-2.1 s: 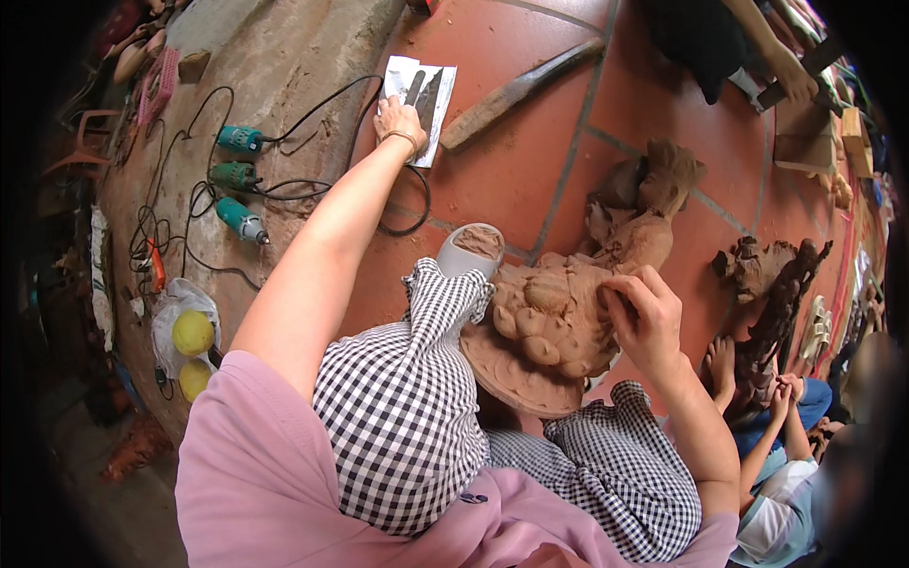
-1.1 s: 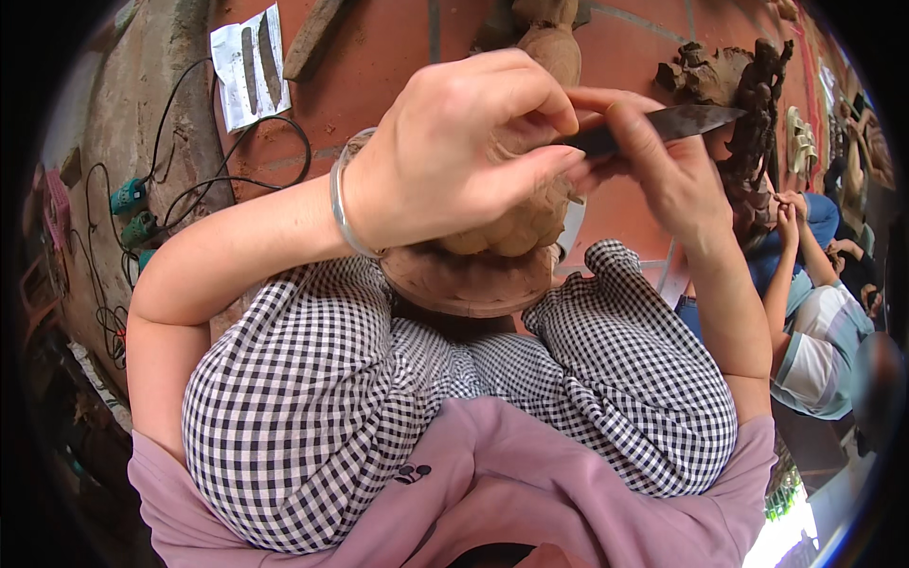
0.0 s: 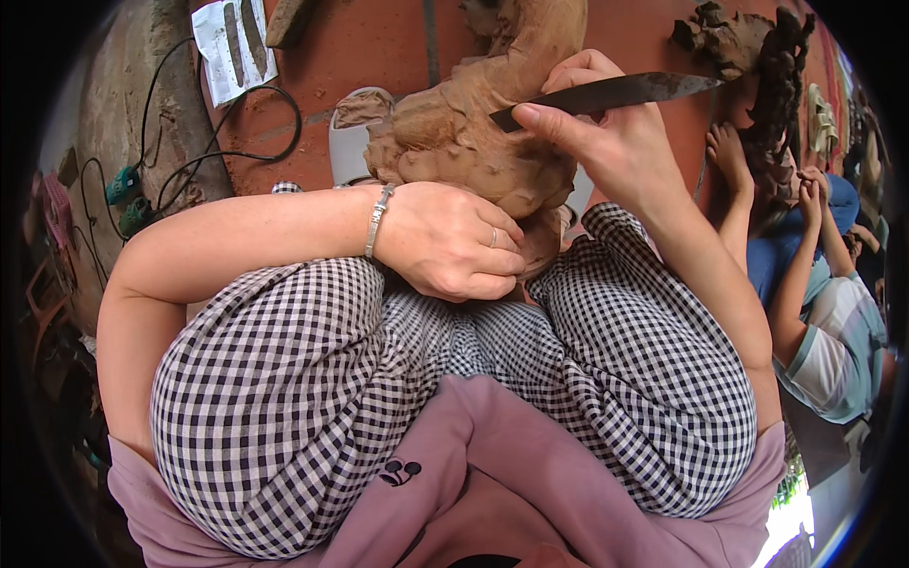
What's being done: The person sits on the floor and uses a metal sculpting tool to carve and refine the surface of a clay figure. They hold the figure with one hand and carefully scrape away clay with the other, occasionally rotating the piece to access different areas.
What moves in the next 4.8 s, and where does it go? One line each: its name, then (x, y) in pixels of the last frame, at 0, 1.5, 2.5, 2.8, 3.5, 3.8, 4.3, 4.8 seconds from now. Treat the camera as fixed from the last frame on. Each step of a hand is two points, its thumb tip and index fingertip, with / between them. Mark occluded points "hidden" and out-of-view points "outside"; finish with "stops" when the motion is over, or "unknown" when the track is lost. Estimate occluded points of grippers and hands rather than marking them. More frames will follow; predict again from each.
flat metal carving blade: (608, 95) (494, 82) (469, 47) (467, 55) (671, 95) (624, 112) (655, 89) (636, 123)
right hand: (528, 110)/(542, 98) (520, 102)/(511, 87) (511, 98)/(512, 80) (493, 98)/(485, 78) (581, 97)/(584, 85) (546, 132)/(557, 108) (564, 114)/(565, 92) (562, 130)/(565, 108)

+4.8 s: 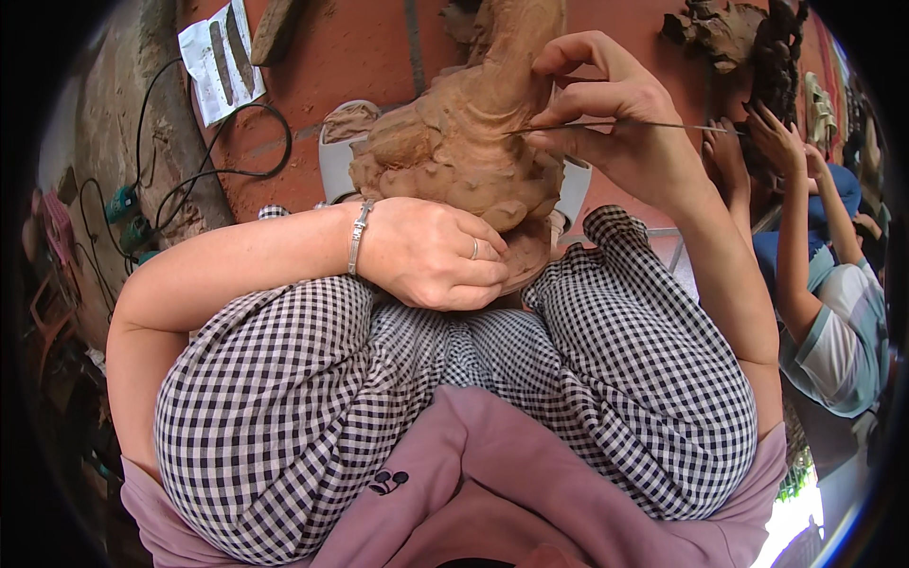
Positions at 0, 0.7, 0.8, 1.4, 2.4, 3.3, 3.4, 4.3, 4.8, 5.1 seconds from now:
flat metal carving blade: (625, 124) (638, 88) (633, 94) (668, 76) (625, 111) (601, 84) (610, 91) (553, 73) (543, 78) (550, 62)
right hand: (549, 135)/(551, 112) (550, 106)/(560, 79) (547, 113)/(557, 87) (581, 62)/(575, 52) (549, 127)/(553, 115) (531, 137)/(530, 122) (540, 141)/(535, 126) (510, 142)/(511, 119) (487, 140)/(488, 108) (477, 131)/(484, 102)

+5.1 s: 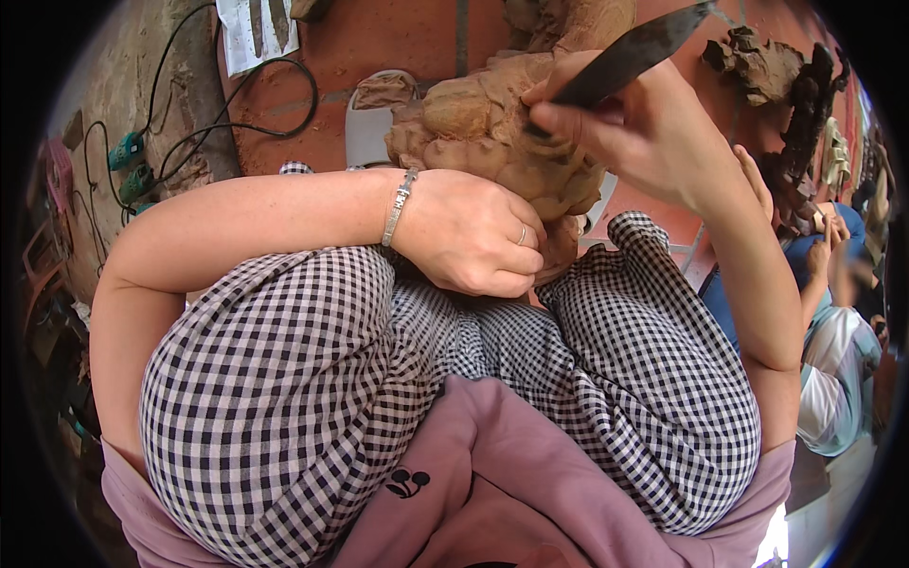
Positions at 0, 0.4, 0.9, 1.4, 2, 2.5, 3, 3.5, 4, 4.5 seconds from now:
flat metal carving blade: (618, 65) (627, 86) (617, 83) (548, 52) (695, 74) (654, 108) (659, 113) (662, 96) (703, 119) (669, 112)
brown carved figure on lotus base: (497, 135) (497, 135) (500, 133) (498, 138) (510, 129) (511, 129) (510, 129) (509, 129) (516, 123) (519, 127)
right hand: (536, 117)/(545, 90) (559, 144)/(556, 118) (572, 144)/(555, 118) (581, 117)/(573, 96) (605, 79)/(607, 72) (574, 143)/(588, 127) (582, 143)/(577, 117) (579, 131)/(569, 110) (649, 106)/(643, 106) (598, 129)/(599, 119)

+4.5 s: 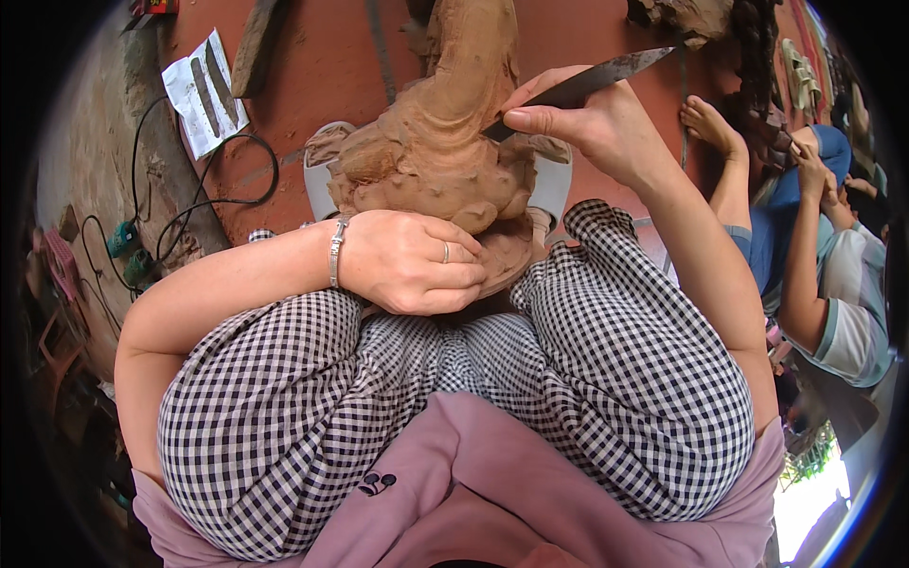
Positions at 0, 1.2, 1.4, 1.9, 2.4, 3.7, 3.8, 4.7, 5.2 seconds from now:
flat metal carving blade: (579, 87) (581, 133) (591, 112) (592, 73) (577, 47) (613, 61) (628, 70) (587, 152) (613, 109)
right hand: (509, 129)/(514, 118) (509, 143)/(508, 128) (510, 133)/(514, 120) (522, 101)/(524, 93) (515, 75)/(518, 71) (545, 51)/(534, 46) (546, 60)/(544, 51) (513, 111)/(520, 99) (524, 95)/(529, 75)

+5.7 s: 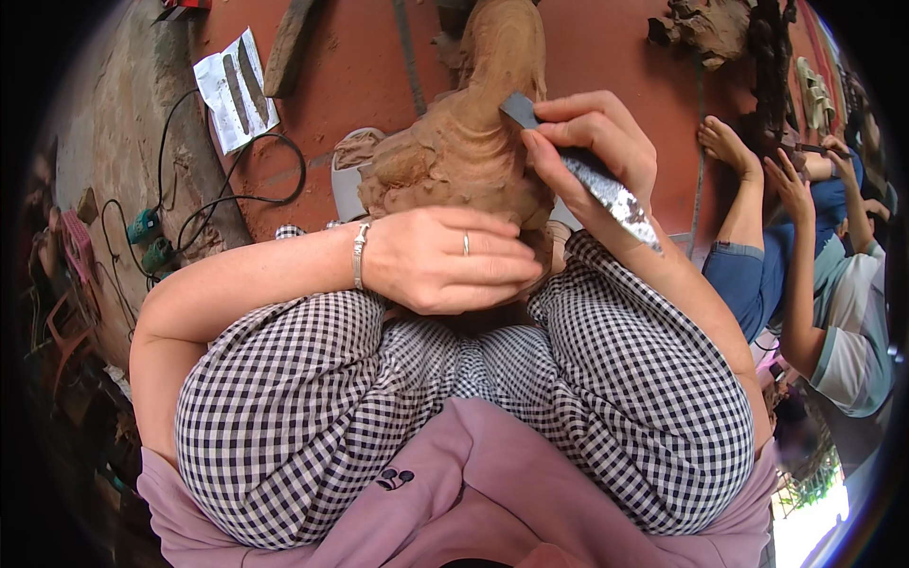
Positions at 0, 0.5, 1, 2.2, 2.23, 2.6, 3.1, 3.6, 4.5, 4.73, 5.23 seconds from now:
flat metal carving blade: (585, 173) (593, 181) (635, 159) (535, 91) (529, 92) (447, 34) (453, 50) (431, 49) (526, 103) (481, 66) (492, 61)
brown carved figure on lotus base: (469, 153) (470, 146) (472, 144) (458, 161) (458, 161) (463, 157) (456, 158) (457, 156) (457, 159) stops
left hand: (484, 286)/(510, 280) (486, 237)/(530, 234) (489, 256)/(508, 242) (488, 311)/(507, 275) (489, 311)/(506, 275) (490, 308)/(501, 278) (490, 310)/(507, 279) (484, 308)/(510, 279) (490, 312)/(517, 272) stops
right hand: (526, 140)/(542, 132) (533, 144)/(548, 142) (558, 131)/(577, 122) (491, 150)/(491, 121) (492, 148)/(493, 122) (450, 91)/(468, 76) (455, 115)/(463, 89) (444, 96)/(462, 65) (475, 166)/(480, 137) (458, 154)/(443, 128) (458, 142)/(437, 121)

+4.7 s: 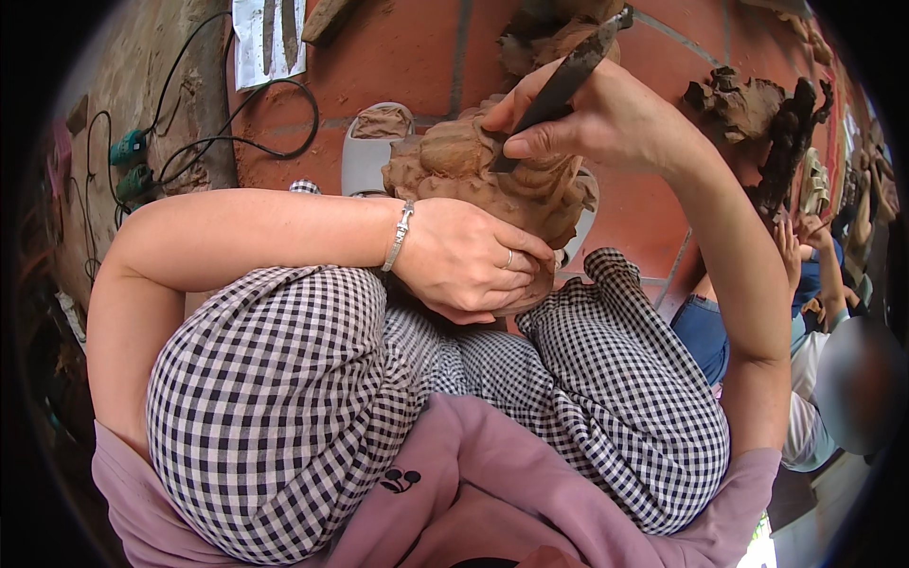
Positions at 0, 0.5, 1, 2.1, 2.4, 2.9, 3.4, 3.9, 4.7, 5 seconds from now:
flat metal carving blade: (561, 87) (575, 87) (569, 105) (579, 121) (640, 92) (641, 150) (654, 149) (540, 132) (641, 95) (642, 173)
brown carved figure on lotus base: (494, 165) (490, 162) (487, 161) (486, 164) (498, 169) (485, 245) (485, 245) (485, 245) (485, 245) (518, 177)
left hand: (488, 313)/(519, 283) (494, 314)/(524, 286) (497, 314)/(529, 289) (498, 316)/(521, 286) (491, 312)/(513, 288) (597, 205)/(626, 145) (647, 132)/(635, 124) (603, 87)/(589, 65) (581, 53)/(591, 12) (495, 208)/(513, 95)
right hand: (513, 161)/(501, 130) (518, 150)/(500, 122) (513, 152)/(513, 144) (519, 158)/(512, 143) (558, 121)/(550, 110) (557, 203)/(535, 152) (555, 196)/(528, 143) (535, 171)/(511, 132) (551, 121)/(550, 107) (566, 169)/(570, 163)

